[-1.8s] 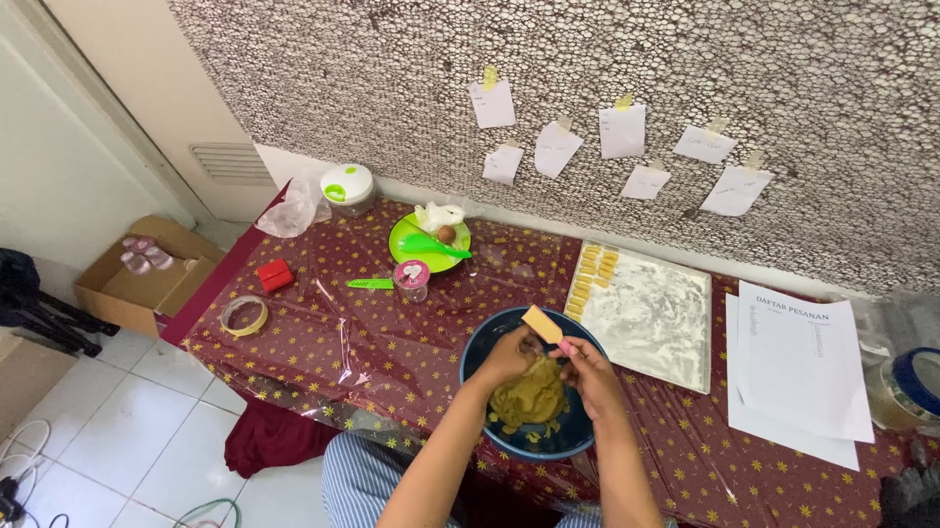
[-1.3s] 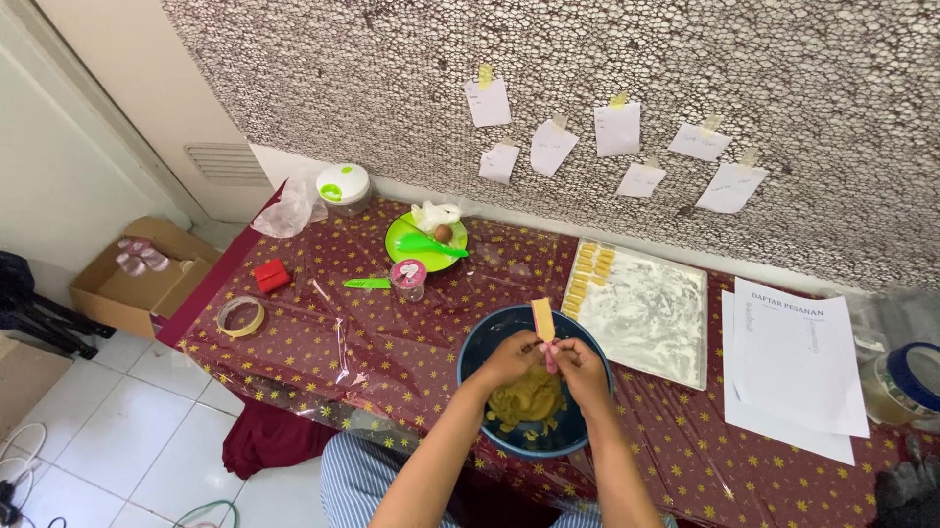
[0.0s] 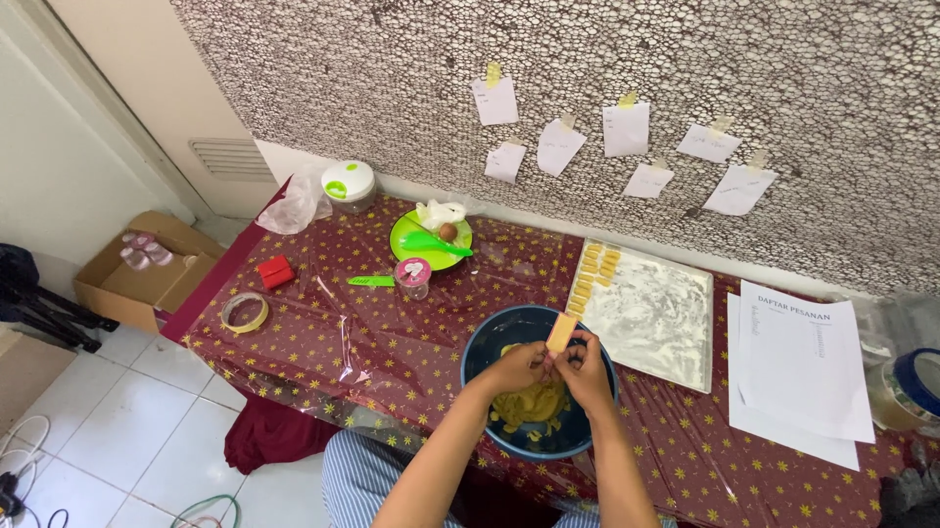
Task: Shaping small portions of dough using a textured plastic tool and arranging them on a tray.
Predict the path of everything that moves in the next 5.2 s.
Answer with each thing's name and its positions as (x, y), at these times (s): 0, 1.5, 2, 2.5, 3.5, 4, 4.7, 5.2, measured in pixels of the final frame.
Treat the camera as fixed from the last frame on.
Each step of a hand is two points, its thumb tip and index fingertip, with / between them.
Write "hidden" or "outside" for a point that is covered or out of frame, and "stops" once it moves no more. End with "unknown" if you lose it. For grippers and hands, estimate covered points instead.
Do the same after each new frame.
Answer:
small yellow dough piece: (561, 331) (568, 337) (564, 334) (567, 334) (569, 335) (574, 335) stops
right hand: (556, 349)/(570, 335) (555, 346)/(571, 332) (553, 350)/(572, 332) (561, 347)/(577, 333) (562, 344)/(579, 331) (571, 339)/(580, 330) (567, 341)/(581, 329) (578, 337)/(586, 328)

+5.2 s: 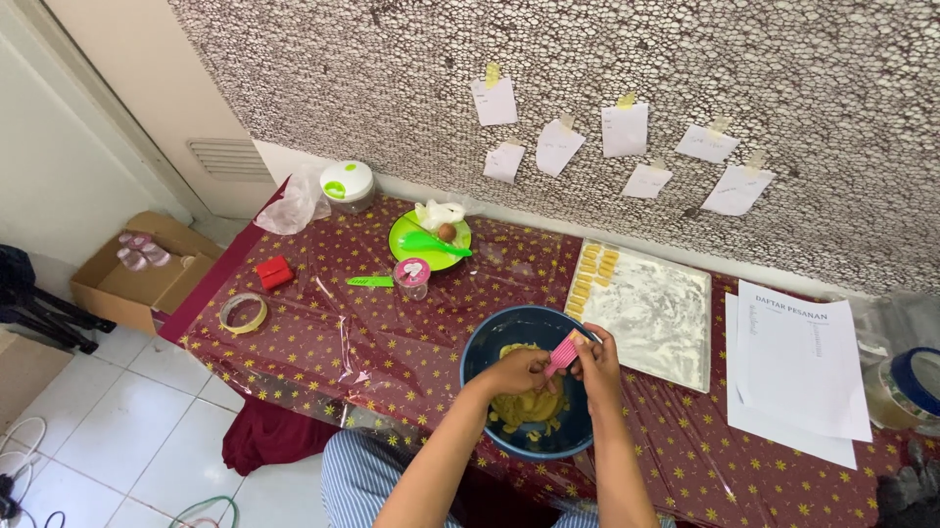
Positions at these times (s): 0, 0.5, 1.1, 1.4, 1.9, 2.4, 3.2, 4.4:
pink ridged plastic paddle: (566, 351) (570, 354) (574, 356) (575, 356) (575, 354) (568, 341) (548, 311) (553, 320)
small yellow dough piece: (579, 339) (585, 339) (590, 344) (592, 345) (604, 344) (640, 331) (617, 298) (602, 289)
left hand: (546, 379)/(557, 373) (547, 382)/(559, 369) (545, 380)/(560, 370) (543, 380)/(560, 371) (544, 377)/(562, 371) (547, 367)/(557, 353) (537, 347)/(545, 332) (541, 354)/(553, 339)
right hand: (578, 336)/(586, 327) (593, 332)/(585, 329) (599, 336)/(591, 341) (602, 333)/(595, 340) (625, 329)/(604, 341) (657, 324)/(646, 325) (620, 299)/(625, 297) (605, 288)/(606, 295)

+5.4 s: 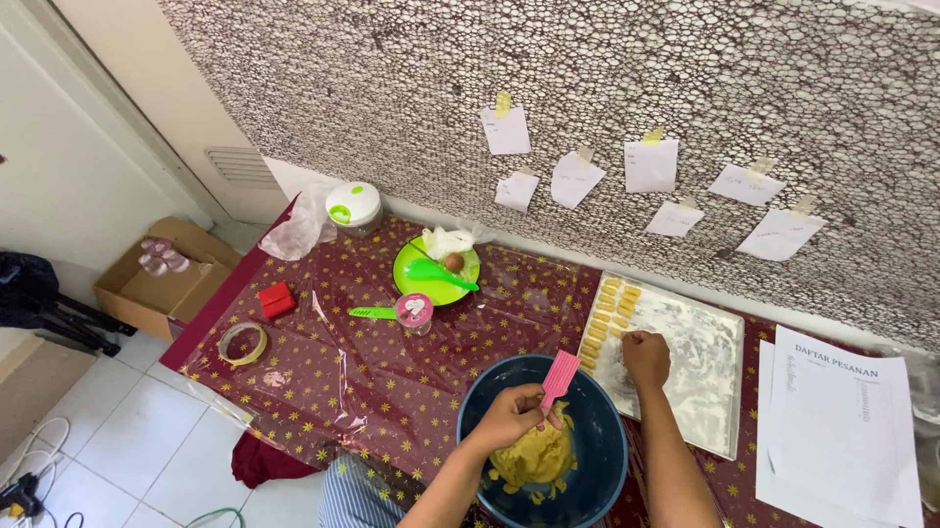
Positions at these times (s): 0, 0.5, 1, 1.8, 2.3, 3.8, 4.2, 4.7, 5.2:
pink ridged plastic paddle: (560, 374) (559, 372) (559, 371) (560, 372) (560, 372) (506, 338) (492, 335) (487, 343) (484, 342)
left hand: (545, 414)/(559, 400) (543, 411)/(559, 396) (544, 410)/(558, 396) (542, 412)/(558, 394) (542, 412)/(559, 394) (502, 373)/(516, 356) (491, 368)/(502, 355) (489, 375)/(499, 366) (492, 374)/(499, 363)
right hand: (626, 334)/(628, 340) (641, 336)/(638, 334) (616, 338)/(621, 333) (626, 336)/(624, 331) (627, 337)/(625, 328) (569, 380)/(561, 369) (520, 435)/(519, 413) (520, 427)/(513, 411) (531, 403)/(520, 400)

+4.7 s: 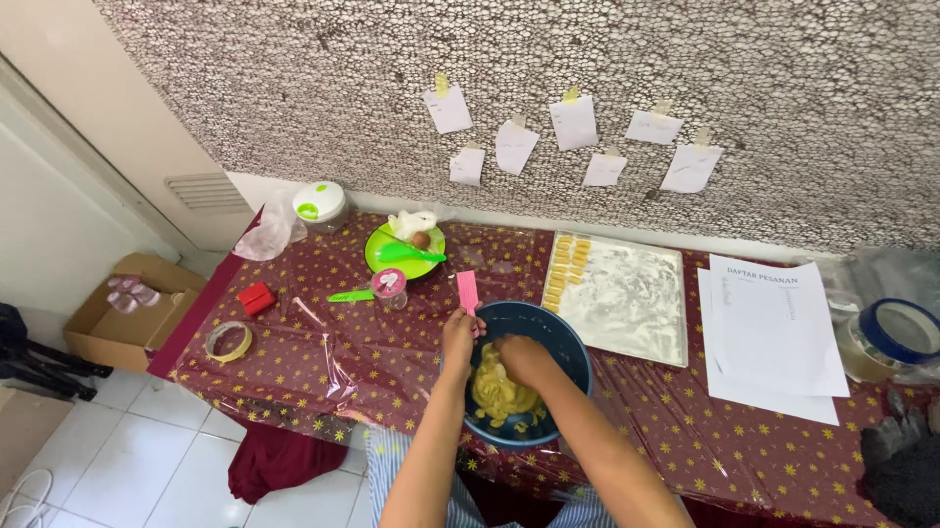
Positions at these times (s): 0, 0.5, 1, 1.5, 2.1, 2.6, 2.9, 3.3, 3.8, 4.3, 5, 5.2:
pink ridged plastic paddle: (467, 289) (464, 289) (478, 290) (493, 289) (501, 302) stops
small yellow dough piece: hidden (505, 336) (534, 317) (525, 327) (521, 334) (522, 334) (532, 333) (546, 322) (540, 333) (541, 324) (544, 312) (540, 309)
left hand: (471, 316)/(479, 308) (474, 314)/(480, 306) (484, 315)/(489, 308) (492, 317)/(498, 306) (523, 341)/(516, 331) (520, 337)/(512, 336) (518, 334)/(507, 334) (519, 337)/(504, 331) (509, 336)/(506, 337) stops
right hand: (503, 360)/(496, 349) (510, 336)/(501, 337) (543, 301)/(532, 311) (530, 314)/(527, 316) (524, 322)/(526, 340) (529, 321)/(533, 338) (529, 317)/(532, 330) (553, 299)/(547, 311) (536, 319)/(536, 307) (556, 294)/(550, 317) (530, 323)/(536, 303) (534, 316)/(530, 297)

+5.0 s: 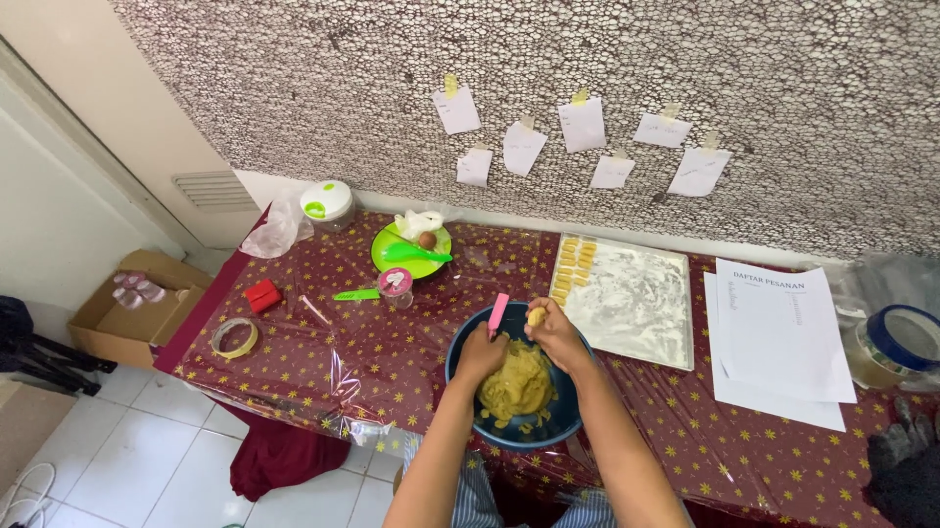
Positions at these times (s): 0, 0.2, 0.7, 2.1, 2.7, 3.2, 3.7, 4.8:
small yellow dough piece: (536, 315) (533, 312) (532, 317) (544, 306) (520, 313) (514, 316) (507, 318) (488, 309)
left hand: (503, 339)/(496, 341) (503, 340)/(496, 343) (504, 342)/(497, 343) (499, 329)/(507, 334) (498, 329)/(510, 322) (506, 318)/(512, 315) (506, 321)/(512, 317) (488, 311)/(490, 308)
right hand: (523, 326)/(529, 306) (526, 319)/(522, 300) (526, 323)/(519, 319) (553, 306)/(550, 278) (517, 325)/(519, 294) (507, 331)/(503, 319) (517, 315)/(533, 285) (522, 361)/(511, 351)

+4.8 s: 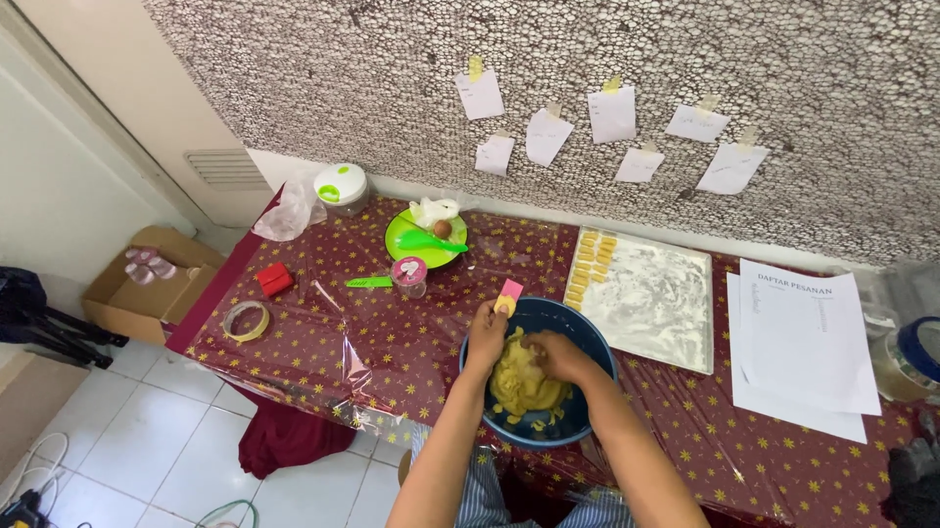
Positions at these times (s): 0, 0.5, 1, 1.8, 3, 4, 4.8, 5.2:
pink ridged plastic paddle: (508, 296) (514, 298) (518, 300) (524, 305) stops
small yellow dough piece: (504, 305) (510, 306) (514, 308) (520, 313) stops
left hand: (503, 307)/(506, 304) (510, 308)/(512, 305) (514, 309)/(516, 307) (505, 305)/(515, 329) (509, 306)/(515, 329) (517, 318)/(527, 321) (517, 318)/(529, 322) (512, 314)/(521, 333)
right hand: (535, 360)/(524, 349) (529, 354)/(529, 345) (539, 347)/(537, 352) (509, 315)/(517, 314) (507, 322)/(513, 309) (514, 317)/(520, 318) (537, 300)/(527, 311) (531, 300)/(532, 322)

